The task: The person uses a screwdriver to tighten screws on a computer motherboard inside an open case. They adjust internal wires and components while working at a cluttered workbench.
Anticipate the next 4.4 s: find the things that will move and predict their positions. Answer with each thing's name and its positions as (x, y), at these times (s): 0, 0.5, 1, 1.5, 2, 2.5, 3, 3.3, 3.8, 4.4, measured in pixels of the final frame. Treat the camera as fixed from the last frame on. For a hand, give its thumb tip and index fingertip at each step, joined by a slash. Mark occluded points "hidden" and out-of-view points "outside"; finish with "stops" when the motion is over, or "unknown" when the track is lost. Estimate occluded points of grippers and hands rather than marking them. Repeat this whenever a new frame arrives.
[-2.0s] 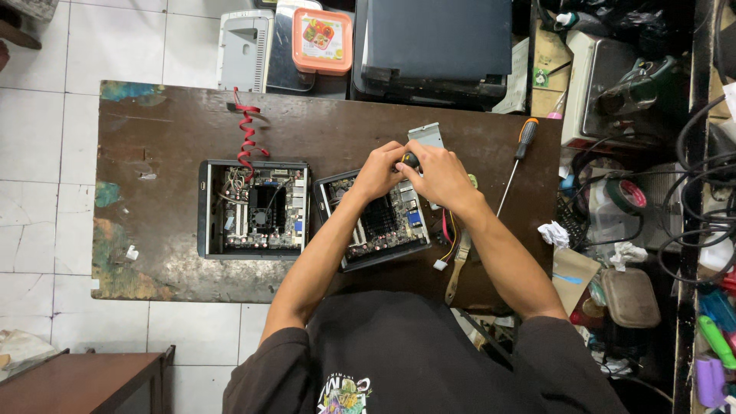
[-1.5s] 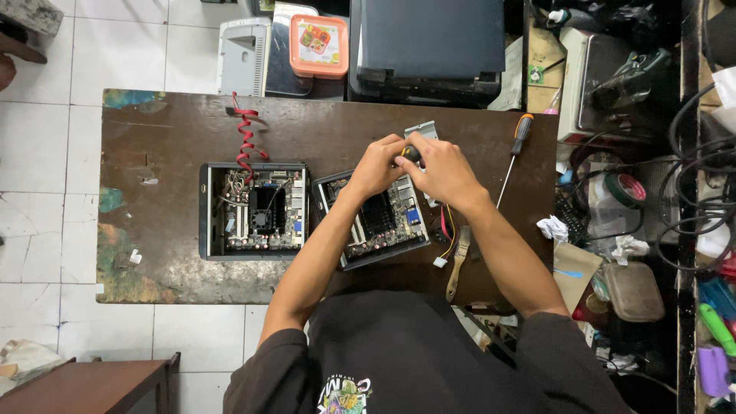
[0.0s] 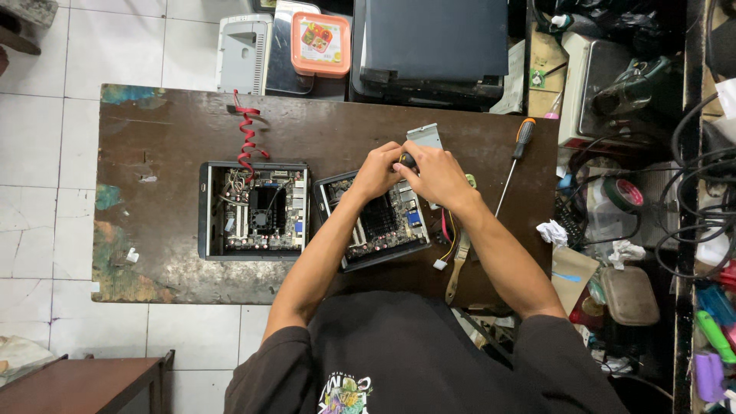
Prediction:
left hand: (405, 171)/(411, 156) (405, 170)/(412, 151) (406, 170)/(409, 159) (405, 172)/(408, 162) (404, 171)/(412, 156) (406, 172)/(413, 156) (403, 172)/(414, 151) (405, 172)/(413, 152) (397, 174)/(397, 156) (396, 171)/(395, 171)
right hand: (399, 170)/(402, 158) (399, 168)/(401, 157) (400, 169)/(402, 157) (399, 171)/(403, 161) (400, 170)/(402, 159) (400, 171)/(402, 160) (400, 171)/(403, 159) (401, 171)/(403, 160) (410, 167)/(415, 155) (410, 166)/(420, 156)

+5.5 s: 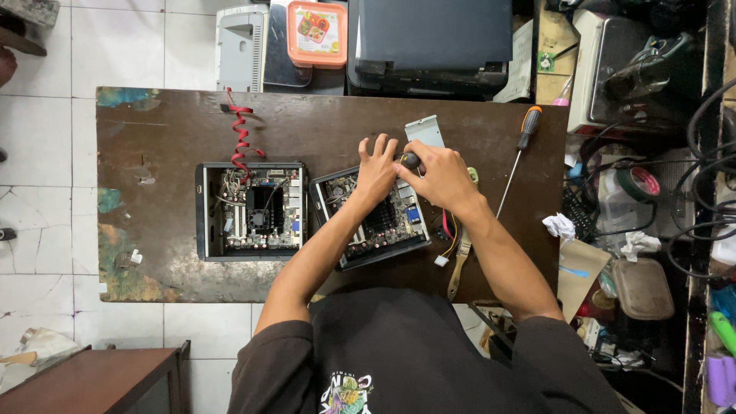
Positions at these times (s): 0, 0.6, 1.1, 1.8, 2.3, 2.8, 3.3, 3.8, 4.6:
black and yellow screwdriver: (409, 160) (407, 155) (405, 160) (433, 163) (430, 168) (412, 161) stops
left hand: (395, 167)/(397, 163) (397, 170)/(396, 164) (396, 169)/(398, 164) (397, 166)/(394, 167) (376, 175)/(381, 165) (369, 173)/(372, 159) stops
right hand: (396, 168)/(407, 156) (394, 164)/(403, 152) (393, 169)/(401, 155) (423, 165)/(436, 157) (421, 169)/(433, 160) (398, 162)/(408, 156) stops

